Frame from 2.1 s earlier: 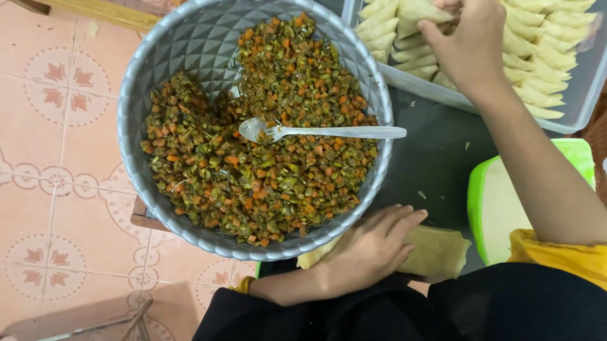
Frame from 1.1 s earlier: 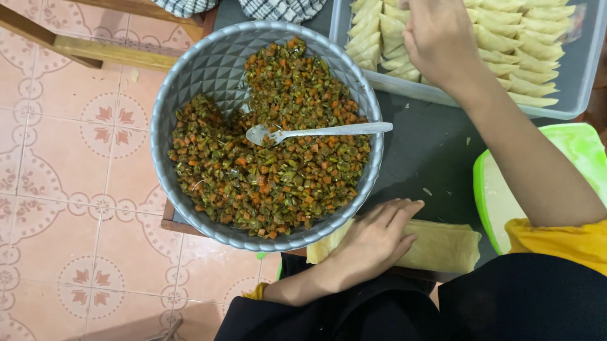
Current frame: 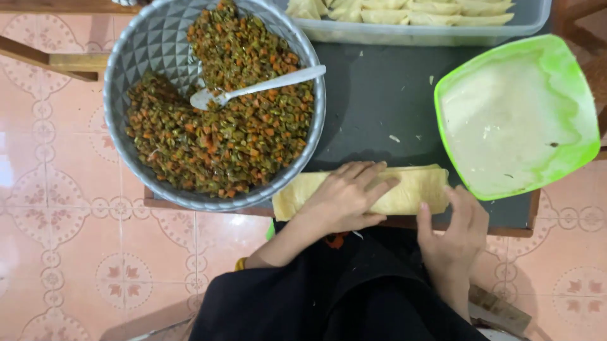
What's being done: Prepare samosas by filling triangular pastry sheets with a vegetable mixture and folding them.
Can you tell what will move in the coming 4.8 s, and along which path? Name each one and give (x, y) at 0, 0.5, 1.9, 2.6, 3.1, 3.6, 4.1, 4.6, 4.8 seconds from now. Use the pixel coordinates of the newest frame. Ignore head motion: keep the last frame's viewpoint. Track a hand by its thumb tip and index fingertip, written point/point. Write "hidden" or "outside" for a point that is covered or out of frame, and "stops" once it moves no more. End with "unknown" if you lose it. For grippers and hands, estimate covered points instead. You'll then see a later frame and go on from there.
thin pastry sheet (samosa wrapper): (394, 192) (394, 192) (353, 183) (355, 187) (347, 187) (281, 230) (405, 200) (424, 178) (424, 179)
stack of pastry strips: (379, 194) (379, 194) (363, 182) (364, 186) (363, 184) (370, 188) (322, 206) stops
left hand: (382, 220)/(397, 178) (383, 224)/(396, 182) (402, 225)/(408, 203) (410, 226)/(413, 209) (393, 218)/(394, 212) (321, 247)/(324, 240) (391, 221)/(392, 209) (384, 208)/(395, 178) (378, 202)/(381, 185)
right hand: (424, 200)/(443, 187) (434, 209)/(451, 196) (416, 215)/(441, 196) (424, 214)/(452, 197) (424, 223)/(456, 210) (438, 197)/(444, 193) (419, 213)/(477, 197) (431, 191)/(488, 180) (438, 187)/(495, 174)

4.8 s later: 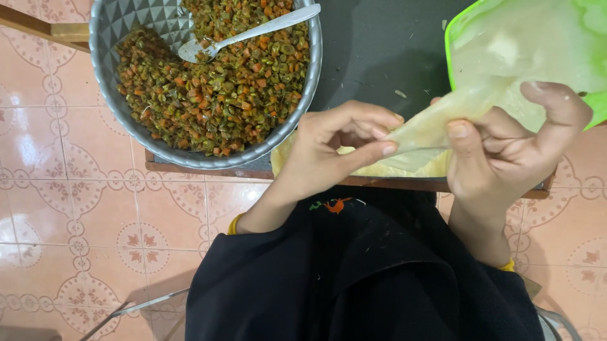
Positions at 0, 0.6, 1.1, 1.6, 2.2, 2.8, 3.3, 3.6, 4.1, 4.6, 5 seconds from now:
metal spoon: (250, 34) (250, 34) (250, 34) (250, 34) (250, 34) (221, 18) outside (211, 7) (257, 29) (296, 50) (302, 7)
thin pastry sheet (samosa wrapper): (441, 121) (397, 143) (396, 106) (367, 152) (363, 201) (95, 94) (103, 99) (103, 100) (107, 98) (123, 87) (147, 81)
left hand: (388, 147)/(391, 126) (378, 181)/(382, 172) (351, 158)/(378, 105) (326, 146)/(344, 125) (345, 226)/(372, 207) (150, 102)/(107, 79) (147, 101)/(114, 84) (145, 102)/(112, 85) (152, 100)/(104, 77) (168, 94)/(111, 70) (192, 97)/(123, 60)
right hand: (457, 125)/(526, 102) (397, 152)/(409, 95) (408, 132)/(472, 107) (402, 122)/(431, 80) (358, 173)/(330, 155) (238, 4)/outside outside outside (248, 24)/(247, 21) (286, 48)/(283, 40) (294, 16)/(291, 9)

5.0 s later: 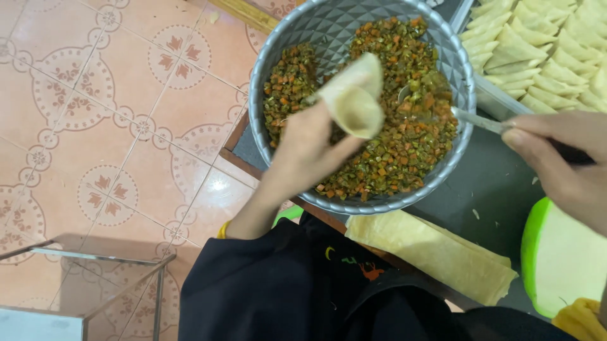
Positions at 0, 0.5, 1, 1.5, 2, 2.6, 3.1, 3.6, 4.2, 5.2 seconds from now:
metal spoon: (479, 120) (440, 134) (414, 137) (412, 131) stops
thin pastry sheet (samosa wrapper): (354, 98) (394, 110) (342, 86) (466, 171) (522, 228) (584, 245) (582, 240) (535, 227) (515, 211) (520, 214)
left hand: (372, 132)/(359, 73) (411, 162)/(398, 99) (376, 131)/(351, 78) (449, 218)/(453, 158) (510, 219)/(528, 204) outside (571, 290)/(591, 224) (489, 226)/(495, 205) (496, 241)/(523, 233) (519, 232)/(530, 219)
right hand: (505, 138)/(501, 130) (479, 163)/(480, 143) (434, 150)/(438, 132) (476, 210)/(471, 179) (520, 252)/(508, 217) (539, 260)/(544, 229) (551, 262)/(551, 227) (545, 262)/(552, 223) (524, 246)/(563, 217) (520, 247)/(588, 234)

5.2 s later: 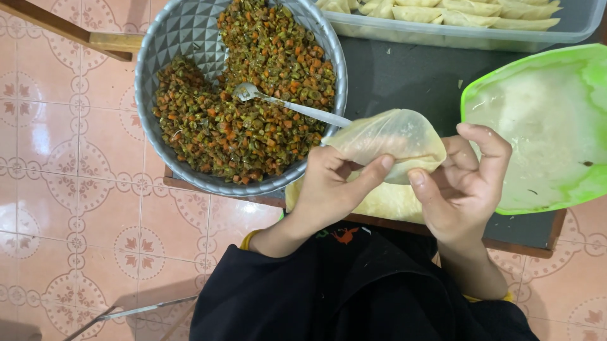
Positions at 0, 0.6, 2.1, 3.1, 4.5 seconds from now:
thin pastry sheet (samosa wrapper): (394, 144) (414, 190) (423, 182) (435, 190) (427, 173)
left hand: (393, 163)/(400, 146) (376, 218)/(401, 209) (400, 190)/(394, 175) (402, 173)/(405, 173) (432, 184)/(445, 141)
right hand: (412, 174)/(465, 133) (440, 177)/(446, 123) (418, 196)/(474, 149) (436, 204)/(473, 154) outside/(554, 184)

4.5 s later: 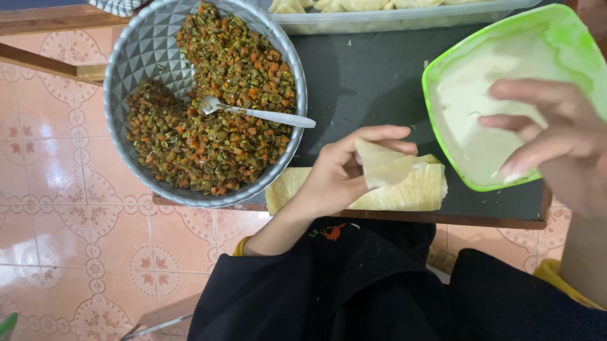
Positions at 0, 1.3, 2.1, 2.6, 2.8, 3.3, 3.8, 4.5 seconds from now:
thin pastry sheet (samosa wrapper): (387, 166) (397, 180) (377, 163) (374, 156) (360, 131) (371, 144) (392, 180) (362, 147)
left hand: (393, 176)/(399, 131) (392, 215)/(407, 160) (367, 201)/(385, 140) (366, 191)/(381, 134) (356, 164)/(367, 114) (369, 170)/(372, 136) (376, 194)/(380, 153) (358, 161)/(351, 130)
right hand: (576, 148)/(513, 159) (505, 186)/(432, 162) (486, 138)/(489, 138) (479, 195)/(428, 169) (371, 217)/(375, 178) (398, 169)/(429, 140) (415, 149)/(432, 131) (382, 156)/(409, 127)

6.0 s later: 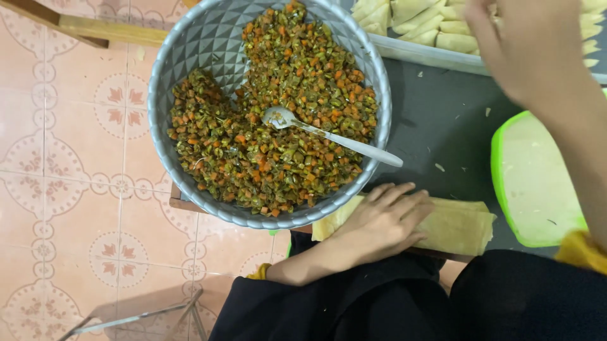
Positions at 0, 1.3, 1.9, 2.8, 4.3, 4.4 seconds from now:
stack of pastry strips: (422, 224) (415, 225) (426, 210) stops
thin pastry sheet: (427, 225) (412, 228) (394, 217) stops
left hand: (420, 233)/(431, 207) (463, 265)/(481, 219) (447, 242)/(448, 235) (458, 261)/(458, 240) (469, 257)/(463, 238) (464, 254)/(461, 237)

